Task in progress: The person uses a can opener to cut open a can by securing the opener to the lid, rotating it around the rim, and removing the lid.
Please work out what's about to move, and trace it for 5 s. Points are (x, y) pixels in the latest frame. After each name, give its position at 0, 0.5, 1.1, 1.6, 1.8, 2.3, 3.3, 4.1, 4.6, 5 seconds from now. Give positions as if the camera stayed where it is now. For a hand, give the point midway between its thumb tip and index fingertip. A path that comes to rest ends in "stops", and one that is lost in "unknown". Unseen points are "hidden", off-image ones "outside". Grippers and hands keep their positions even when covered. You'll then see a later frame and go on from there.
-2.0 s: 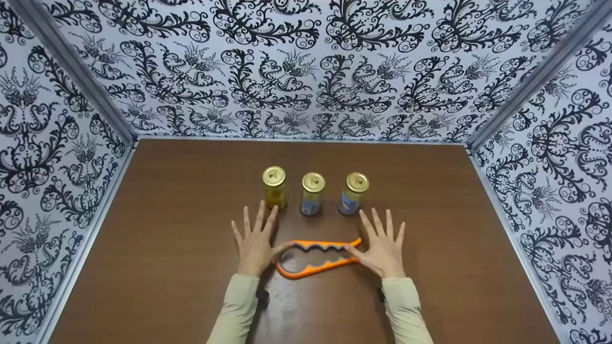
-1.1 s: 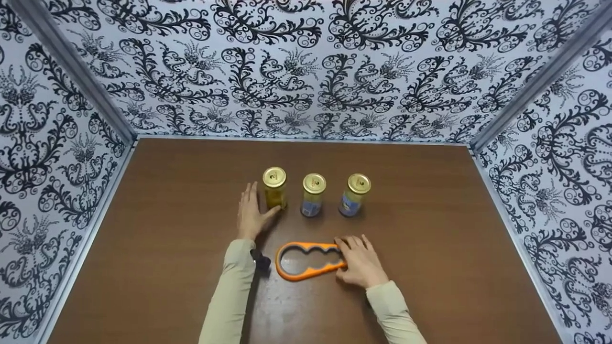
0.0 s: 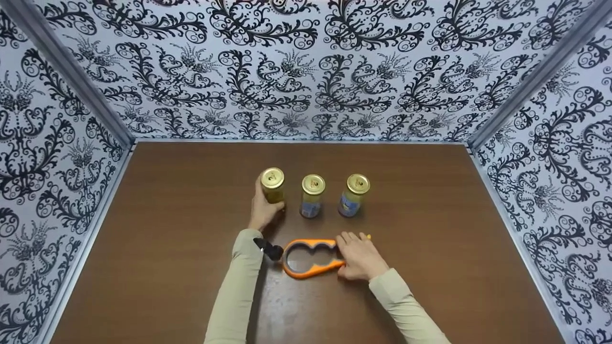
orange and gray jar opener: (323, 257) (330, 253) (340, 228) (334, 214) (327, 213) (311, 216) (314, 223) (317, 232) (323, 237) (331, 234)
glass jar with yellow contents: (274, 193) (268, 199) (265, 209) (277, 216) (284, 221) hidden hidden hidden hidden hidden
gold lid with white underside: (273, 178) (267, 185) (266, 195) (278, 202) (287, 207) (307, 217) (314, 223) (319, 231) (326, 234) (333, 232)
left hand: (275, 192) (274, 200) (272, 210) (286, 216) (293, 220) (309, 232) (313, 237) unknown
right hand: (341, 257) (344, 254) (357, 234) (353, 219) (345, 218) (331, 218) (342, 228) (342, 230) (345, 231) (352, 229)

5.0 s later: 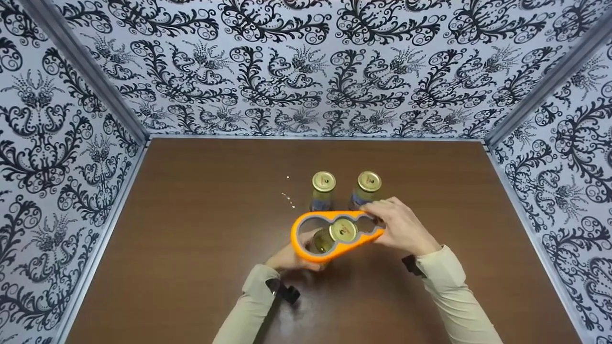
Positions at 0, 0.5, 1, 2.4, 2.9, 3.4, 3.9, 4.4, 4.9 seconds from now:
orange and gray jar opener: (340, 232) (355, 225) (359, 235) (361, 250) (359, 250) (357, 252) (353, 253) (352, 253) (346, 252)
glass jar with yellow contents: hidden (306, 236) (293, 220) (278, 183) stops
gold lid with white underside: (343, 230) (357, 226) (360, 237) (362, 250) (360, 251) (358, 253) (354, 254) (353, 254) (348, 254)
right hand: (362, 227) (379, 234) (382, 249) (382, 265) (380, 266) (377, 269) (373, 269) (372, 268) (368, 268)

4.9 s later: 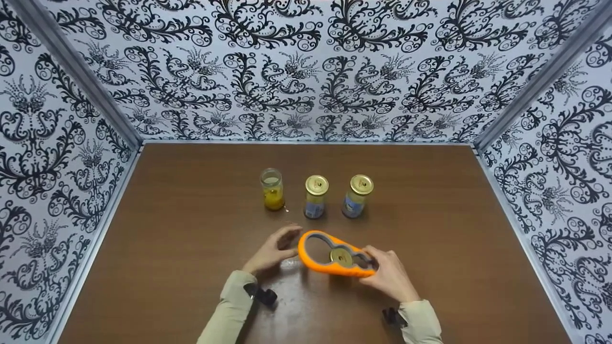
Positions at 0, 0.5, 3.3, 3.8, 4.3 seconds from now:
orange and gray jar opener: (339, 255) (336, 253) (333, 243) (337, 243) (340, 244)
gold lid with white underside: (341, 257) (338, 254) hidden (297, 241) (277, 232)
left hand: (302, 243) (322, 247) unknown
right hand: (361, 271) (359, 266) (353, 253) (357, 255) (359, 258)

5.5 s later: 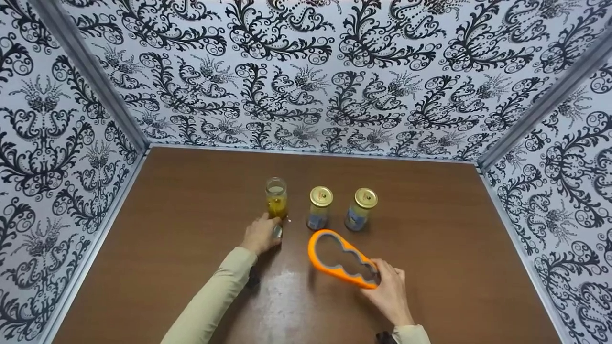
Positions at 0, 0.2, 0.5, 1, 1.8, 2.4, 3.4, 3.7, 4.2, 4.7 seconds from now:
orange and gray jar opener: (347, 261) (348, 261) (349, 260) (351, 259) (366, 254) (372, 255) (376, 253) (382, 249) (374, 236) (358, 217)
glass jar with blue label: (318, 213) (318, 213) (318, 213) (318, 213) (318, 213) (318, 213) (318, 212) (319, 214) (319, 222) (324, 229)
gold lid with white underside: (321, 196) (321, 196) (321, 196) (321, 196) (321, 196) (321, 197) (321, 197) (322, 199) (323, 206) (329, 217)
left hand: (282, 235) (281, 236) (281, 235) (284, 234) (306, 223) (318, 217) (322, 216) (323, 217) (326, 224) (331, 233)
right hand: (366, 277) (368, 278) (369, 278) (372, 278) (388, 276) (391, 276) (394, 276) (400, 272) (396, 257) (383, 238)

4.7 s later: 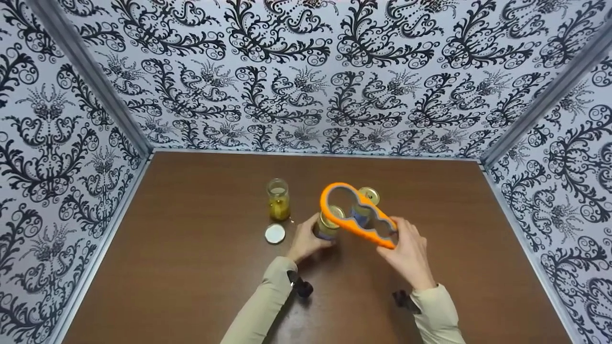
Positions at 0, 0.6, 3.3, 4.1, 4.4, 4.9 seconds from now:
orange and gray jar opener: (361, 216) (334, 222) (351, 246) (371, 250) (373, 250) (369, 245)
glass jar with blue label: (327, 229) (330, 241) (323, 241) (321, 219) (319, 211) (315, 201)
gold lid with white underside: (332, 217) (337, 224) (353, 246) (372, 251) (374, 252) (371, 246)
left hand: (334, 233) (337, 240) (325, 239) (327, 227) (324, 219) (321, 208)
right hand: (386, 237) (364, 238) (387, 250) (402, 264) stops

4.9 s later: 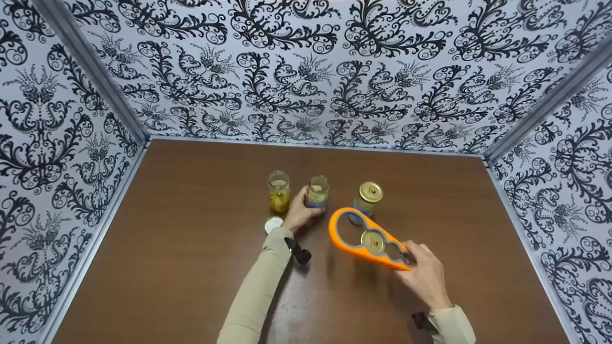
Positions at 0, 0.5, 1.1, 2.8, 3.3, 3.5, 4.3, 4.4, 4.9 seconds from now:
orange and gray jar opener: (371, 241) (371, 242) (365, 247) (337, 245) (336, 245) (335, 245) (358, 240) (360, 240) (370, 244)
gold lid with white underside: (373, 242) (373, 244) (367, 249) (338, 247) (337, 247) (336, 247) (320, 246) stops
right hand: (401, 262) (397, 266) (392, 270) (361, 262) (357, 261) (356, 261) (378, 262) (381, 263) (391, 267)

